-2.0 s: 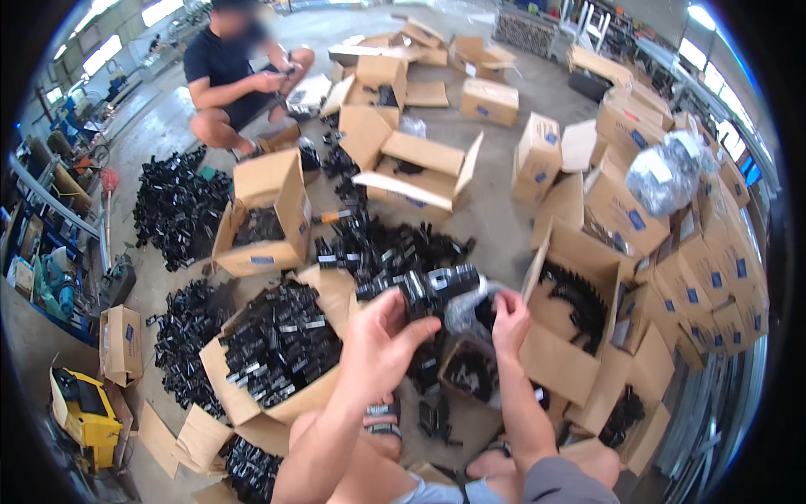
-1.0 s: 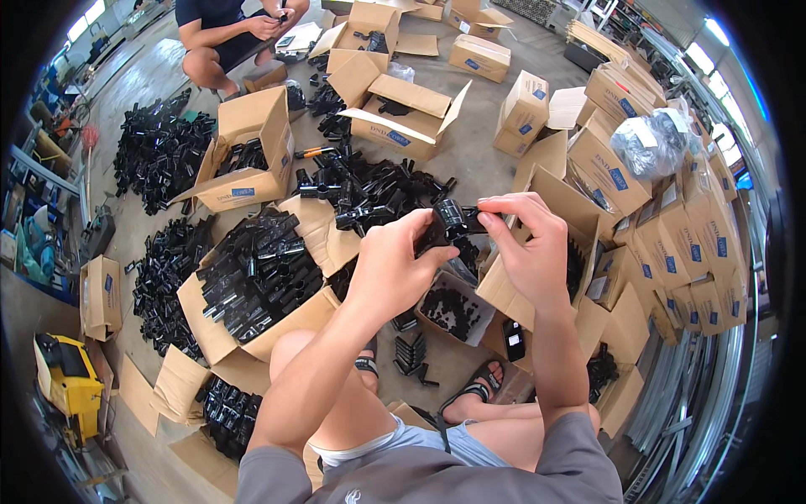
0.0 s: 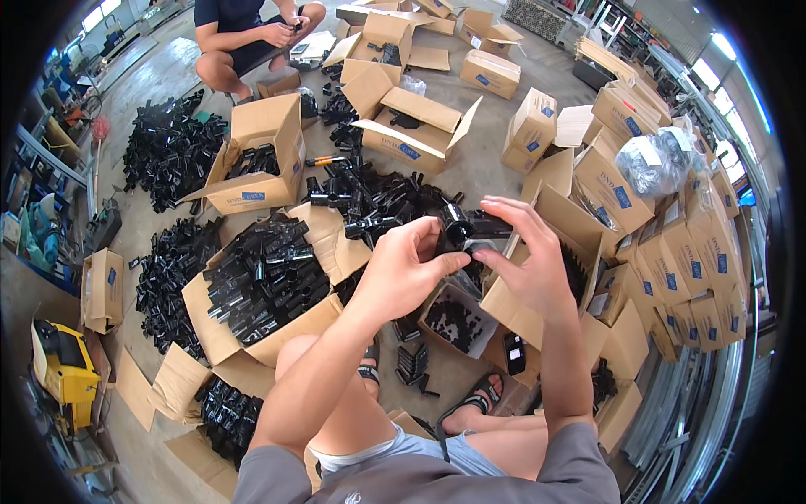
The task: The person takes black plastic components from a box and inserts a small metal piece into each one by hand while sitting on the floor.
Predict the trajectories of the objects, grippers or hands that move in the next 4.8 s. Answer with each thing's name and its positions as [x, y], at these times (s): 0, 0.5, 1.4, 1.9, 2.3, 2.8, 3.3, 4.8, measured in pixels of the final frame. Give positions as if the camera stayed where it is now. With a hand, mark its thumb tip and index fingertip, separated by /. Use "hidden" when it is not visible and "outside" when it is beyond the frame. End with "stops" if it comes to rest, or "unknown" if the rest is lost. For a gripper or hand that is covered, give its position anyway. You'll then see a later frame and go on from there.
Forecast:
black T-shaped pipe connector: [466, 229] [476, 241] [466, 259] [462, 250] [439, 243] [448, 238] [446, 235] [454, 245]
left hand: [460, 264]/[454, 243] [474, 256]/[474, 218] [465, 241]/[471, 249] [452, 232]/[461, 244] [429, 222]/[440, 233] [432, 219]/[443, 236] [431, 218]/[437, 234] [441, 232]/[445, 243]
right hand: [486, 245]/[490, 211] [492, 254]/[494, 219] [476, 266]/[489, 239] [480, 268]/[479, 268] [448, 329]/[451, 323] [448, 325]/[447, 322] [449, 326]/[450, 321] [461, 260]/[468, 250]

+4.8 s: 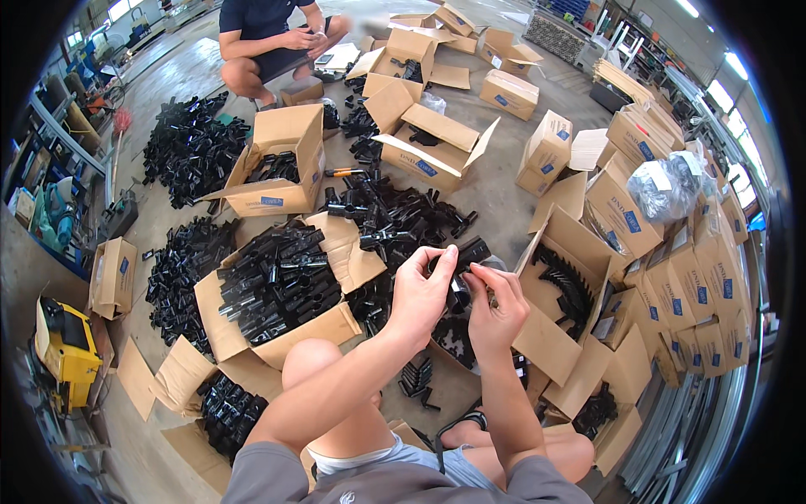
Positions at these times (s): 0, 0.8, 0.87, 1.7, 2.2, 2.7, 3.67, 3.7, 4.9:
black T-shaped pipe connector: [463, 261] [473, 263] [474, 263] [487, 268] [487, 269] [489, 271] [488, 276] [489, 278] [508, 280]
left hand: [452, 248]/[455, 259] [471, 259]/[464, 257] [473, 260]/[463, 258] [487, 272]/[475, 256] [487, 273]/[476, 257] [488, 274]/[478, 258] [494, 281]/[485, 262] [492, 283]/[484, 265] [505, 320]/[503, 292]
right hand: [469, 276]/[476, 266] [482, 277]/[482, 272] [484, 277]/[481, 273] [493, 280]/[482, 273] [495, 282]/[484, 277] [493, 281]/[485, 275] [516, 274]/[507, 259] [514, 276]/[507, 261] [543, 285]/[535, 270]

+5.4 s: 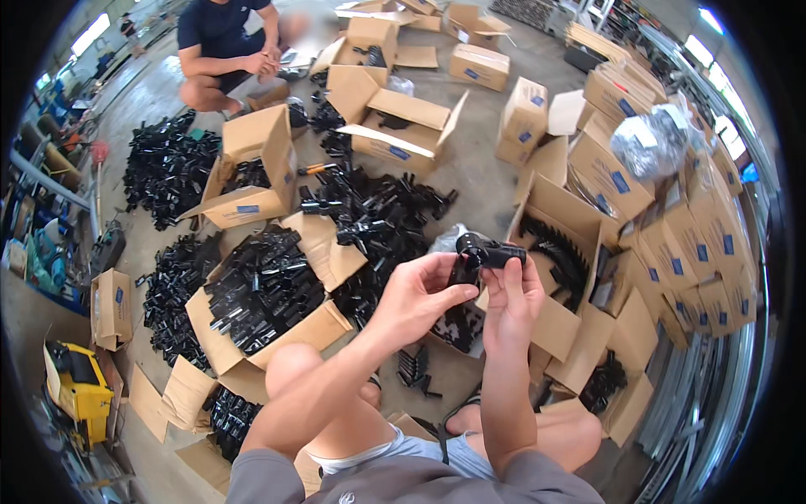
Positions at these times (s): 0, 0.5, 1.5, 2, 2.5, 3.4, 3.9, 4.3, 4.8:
black T-shaped pipe connector: [480, 255] [480, 259] [418, 263] [421, 267] [429, 268] [434, 275] [441, 222] [434, 193] [419, 176]
left hand: [472, 293]/[470, 271] [476, 294]/[475, 277] [406, 278]/[405, 257] [410, 282]/[408, 263] [415, 286]/[411, 271] [422, 295]/[419, 281] [423, 242]/[408, 224] [412, 218]/[411, 214] [403, 207]/[400, 206]
right hand: [517, 262]/[512, 249] [514, 265]/[508, 256] [458, 261]/[461, 260] [455, 256]/[460, 258] [486, 240]/[488, 233] [442, 284]/[441, 273] [454, 317]/[456, 314] [451, 332]/[454, 325] [459, 293]/[462, 289]

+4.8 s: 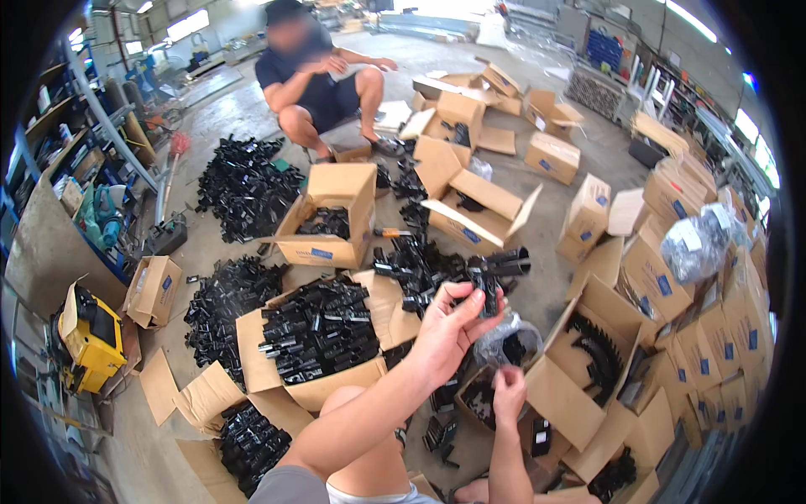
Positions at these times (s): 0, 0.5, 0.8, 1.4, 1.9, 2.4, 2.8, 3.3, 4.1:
black T-shaped pipe connector: [492, 271] [495, 281] [496, 282] [498, 286] [504, 290] [504, 294] [508, 297] [511, 296] [512, 305]
left hand: [475, 294]/[473, 292] [477, 304]/[470, 296] [479, 306]/[470, 297] [484, 313]/[471, 302] [491, 317]/[475, 304] [491, 321]/[476, 308] [495, 324]/[480, 312] [495, 322]/[480, 311] [487, 324]/[486, 307]
right hand: [498, 373]/[501, 370] [506, 310]/[509, 296] [507, 304]/[509, 293] [498, 310]/[503, 300] [506, 306]/[507, 302] [503, 315]/[506, 308] [508, 317]/[511, 309] [507, 317]/[513, 308] [504, 329]/[521, 319]

